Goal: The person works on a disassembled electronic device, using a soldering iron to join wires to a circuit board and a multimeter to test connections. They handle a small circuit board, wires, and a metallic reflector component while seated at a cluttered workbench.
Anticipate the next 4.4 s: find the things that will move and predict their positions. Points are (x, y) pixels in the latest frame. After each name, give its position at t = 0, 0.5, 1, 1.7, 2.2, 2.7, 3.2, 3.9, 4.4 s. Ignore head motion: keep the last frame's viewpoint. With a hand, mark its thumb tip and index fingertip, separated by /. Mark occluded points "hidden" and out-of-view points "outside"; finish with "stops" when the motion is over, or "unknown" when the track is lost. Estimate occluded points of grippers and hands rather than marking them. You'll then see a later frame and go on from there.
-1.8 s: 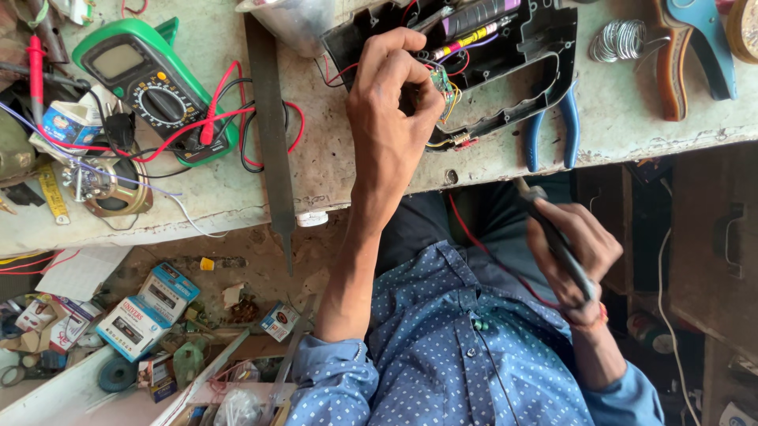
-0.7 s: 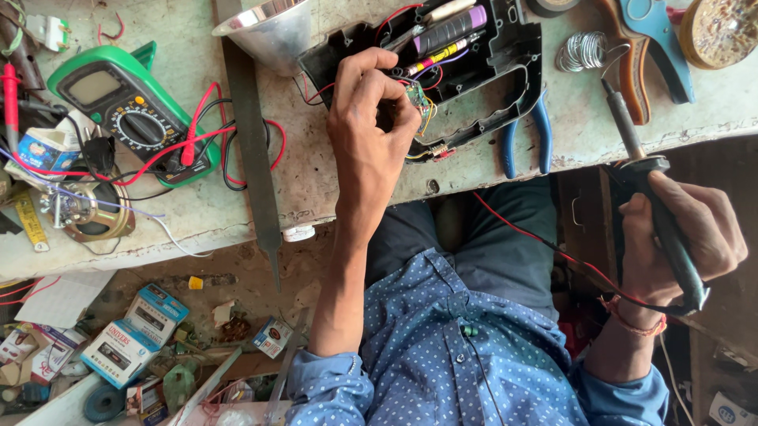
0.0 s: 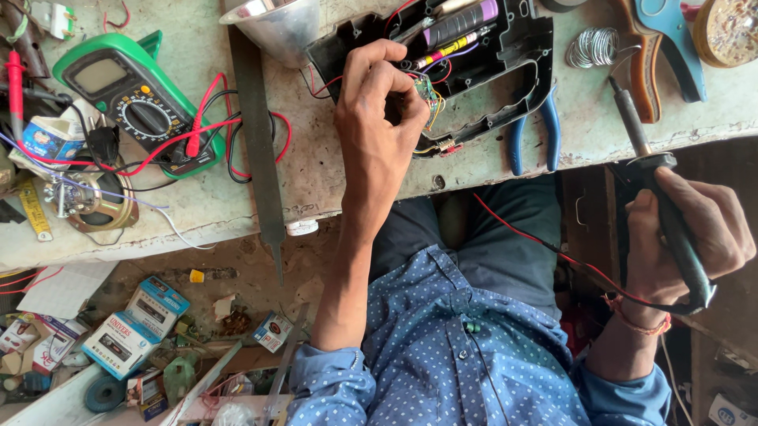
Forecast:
soldering iron: (660, 193) (657, 220) (598, 182) (560, 149) (549, 147) (540, 135) (535, 151) (548, 163) (623, 161)
small green circuit board: (424, 89) (427, 118) (438, 87) (435, 73) (436, 64) (431, 49) (435, 58) (427, 68) (419, 38)
left hand: (418, 97)/(405, 94) (420, 131)/(406, 134) (435, 93)/(424, 90) (433, 73)/(422, 71) (431, 64)/(421, 60) (427, 40)/(415, 36) (439, 54)/(426, 53) (426, 66)/(415, 64) (410, 29)/(399, 21)
right hand: (652, 203)/(664, 182) (641, 235)/(662, 218) (594, 186)/(601, 160) (547, 125)/(556, 103) (532, 131)/(543, 102) (527, 102)/(537, 71) (528, 133)/(535, 101) (527, 143)/(539, 114) (620, 132)/(615, 128)

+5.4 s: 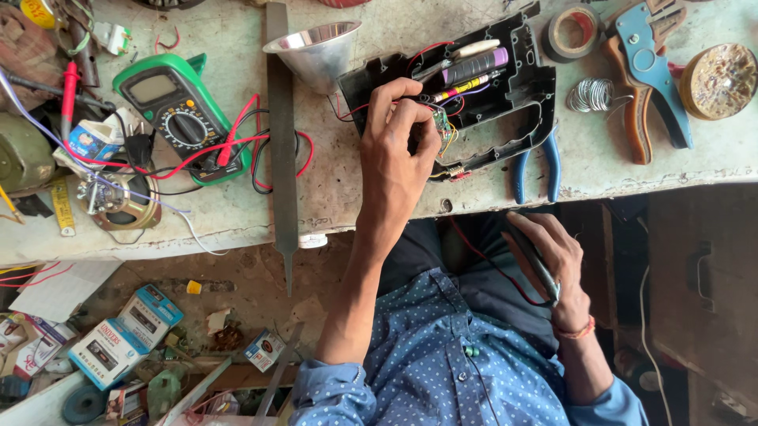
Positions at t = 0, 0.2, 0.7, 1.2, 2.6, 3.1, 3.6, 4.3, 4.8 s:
soldering iron: (531, 260) (542, 263) (525, 292) stops
black plastic torch casing: (462, 101) (462, 101) (462, 101) (455, 100) (415, 93) (405, 115) (402, 122) (444, 158) (455, 179)
small green circuit board: (441, 120) (453, 122) (437, 135) (436, 148) stops
silver cone reflector: (316, 54) (316, 54) (316, 54) (316, 54) (316, 54) (316, 54) (302, 62) (314, 87) (325, 103)
left hand: (432, 126)/(424, 121) (445, 126)/(438, 121) (422, 129)/(415, 111) (404, 131)/(398, 111) (319, 107)/(315, 94) (326, 138)/(326, 121) (326, 132)/(323, 119) (371, 171)/(374, 168) (388, 192)/(390, 188)
right hand: (506, 234)/(512, 213) (548, 257)/(531, 227) (511, 135)/(511, 114) (469, 147)/(465, 129) (421, 133)/(415, 117) (409, 158)/(403, 144) (406, 165)/(399, 154) (459, 208)/(454, 196) (471, 234)/(468, 222)

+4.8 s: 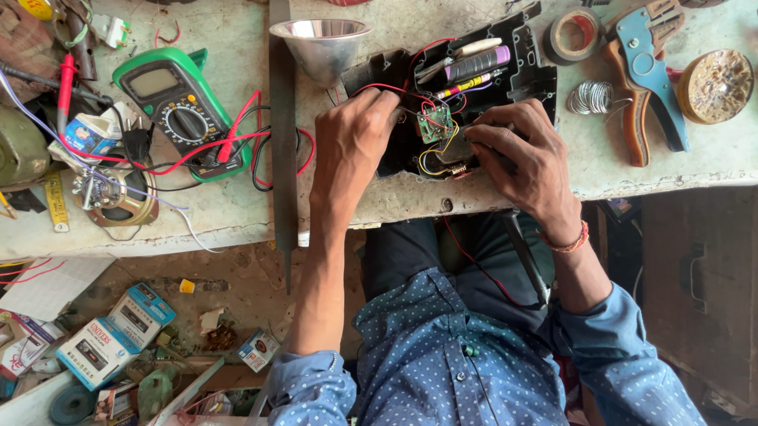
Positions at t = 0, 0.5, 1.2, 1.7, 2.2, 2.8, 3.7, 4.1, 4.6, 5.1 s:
black plastic torch casing: (456, 104) (452, 120) (434, 140) (426, 146) (413, 155) (400, 158) (386, 162) (391, 162) (395, 151) (372, 131)
silver cone reflector: (320, 49) (317, 63) (310, 61) stops
left hand: (388, 109)/(390, 101) (386, 123)/(391, 109) (367, 145)/(377, 135) (356, 159)/(366, 141) (338, 168)/(356, 153) (359, 187)/(357, 166) (329, 178)/(328, 163) (331, 176)/(331, 162) (330, 172)/(336, 154) (309, 150)/(313, 130)
right hand: (474, 147)/(472, 129) (471, 159)/(467, 145) (454, 177)/(449, 164) (446, 182)/(441, 170) (433, 190)/(428, 180) (420, 192)/(414, 182) (409, 199)/(401, 188) (414, 200)/(407, 189) (417, 191)/(410, 180) (396, 170)/(386, 158)

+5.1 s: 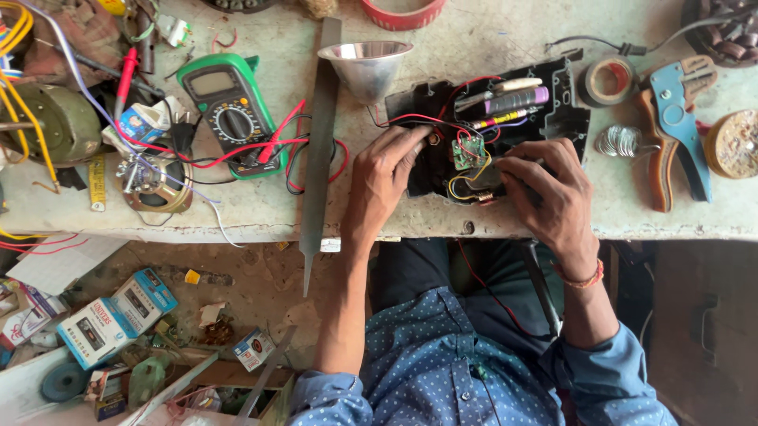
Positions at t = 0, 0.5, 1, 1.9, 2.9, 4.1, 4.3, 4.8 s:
black plastic torch casing: (488, 133) (466, 109) (454, 109) (443, 135) (448, 127) (441, 140) stops
red multimeter probe: (126, 76) (126, 76) (126, 76) (126, 76) (110, 67) (448, 214) (441, 222) (470, 214)
black multimeter probe: (142, 85) (142, 85) (142, 85) (142, 85) (142, 85) (452, 228) (468, 235) (468, 226)
left hand: (416, 145)/(426, 126) (401, 129)/(406, 108) (395, 136)/(398, 103) (418, 201)/(395, 130) (154, 144)/(76, 127) (407, 247)/(406, 232) (406, 260)/(406, 248) (412, 275)/(437, 232)
right hand: (504, 175)/(501, 161) (484, 156)/(482, 141) (476, 158)/(470, 142) (462, 178)/(460, 160) (474, 168)/(467, 151) (436, 255)/(456, 211) (434, 256)/(428, 229) (443, 290)/(416, 262)

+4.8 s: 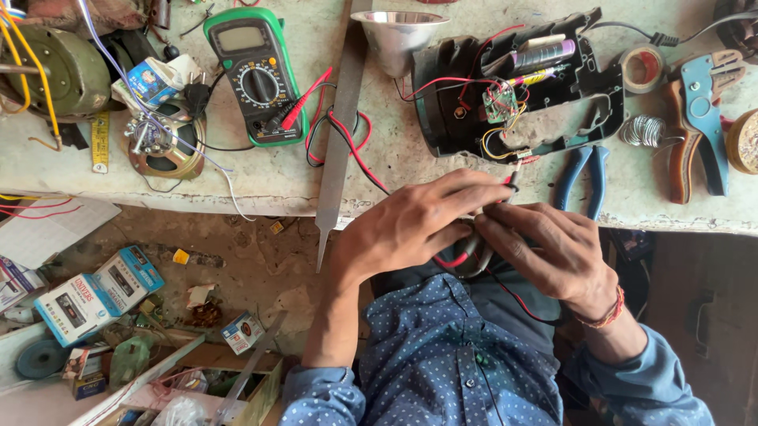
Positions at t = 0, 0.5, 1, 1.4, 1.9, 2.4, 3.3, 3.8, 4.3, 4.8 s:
black plastic torch casing: (521, 90) (521, 90) (521, 90) (531, 110) (536, 124) (543, 124) (526, 117) (521, 112) (518, 112) (512, 104)
red multimeter probe: (503, 189) (507, 166) (431, 137) (382, 127) (416, 140) (410, 137) stops
black multimeter probe: (495, 204) (497, 182) (403, 160) (373, 173) (431, 139) (416, 126) stops
green digital multimeter: (256, 77) (256, 77) (256, 77) (256, 77) (256, 77) (256, 77) (289, 81) (287, 77) (277, 81) (261, 87)
left hand: (469, 234)/(507, 188) (482, 217)/(515, 182) (417, 167)/(420, 142) (389, 160)/(388, 137) (387, 166)/(406, 107) (280, 106)/(274, 91) (259, 112)/(272, 88) (271, 100)/(282, 94) (268, 98)/(282, 101) (287, 138)/(291, 115)
right hand: (500, 249)/(480, 218) (497, 243)/(489, 213) (543, 182)/(555, 156) (544, 178)/(554, 151) (547, 188)/(549, 160) (553, 189)/(554, 161) (547, 182)/(551, 159) (545, 178)/(546, 154) (541, 178)/(543, 154) (541, 171)/(543, 149)

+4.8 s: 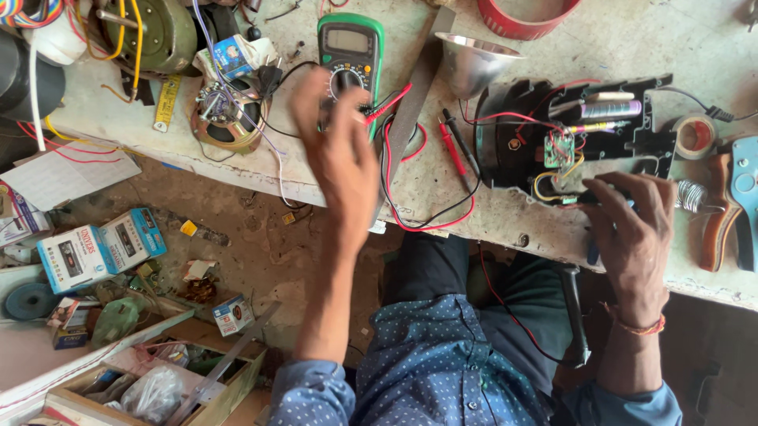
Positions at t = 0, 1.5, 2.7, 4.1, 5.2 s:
black plastic torch casing: (577, 137) (591, 77) (575, 55) (535, 66) (535, 66)
red multimeter probe: (452, 149) (493, 162) (492, 93) (526, 144) (523, 136)
black multimeter probe: (462, 142) (478, 136) (483, 100) (459, 101) (412, 75)
left hand: (354, 126)/(365, 105) (482, 164)/(510, 148) (505, 108)/(512, 96) (487, 98)/(487, 94) (406, 71)/(423, 67)
right hand: (583, 208)/(591, 187) (567, 114)/(620, 71) (500, 119)/(528, 102) (522, 135)/(527, 124) (508, 133)/(519, 121)

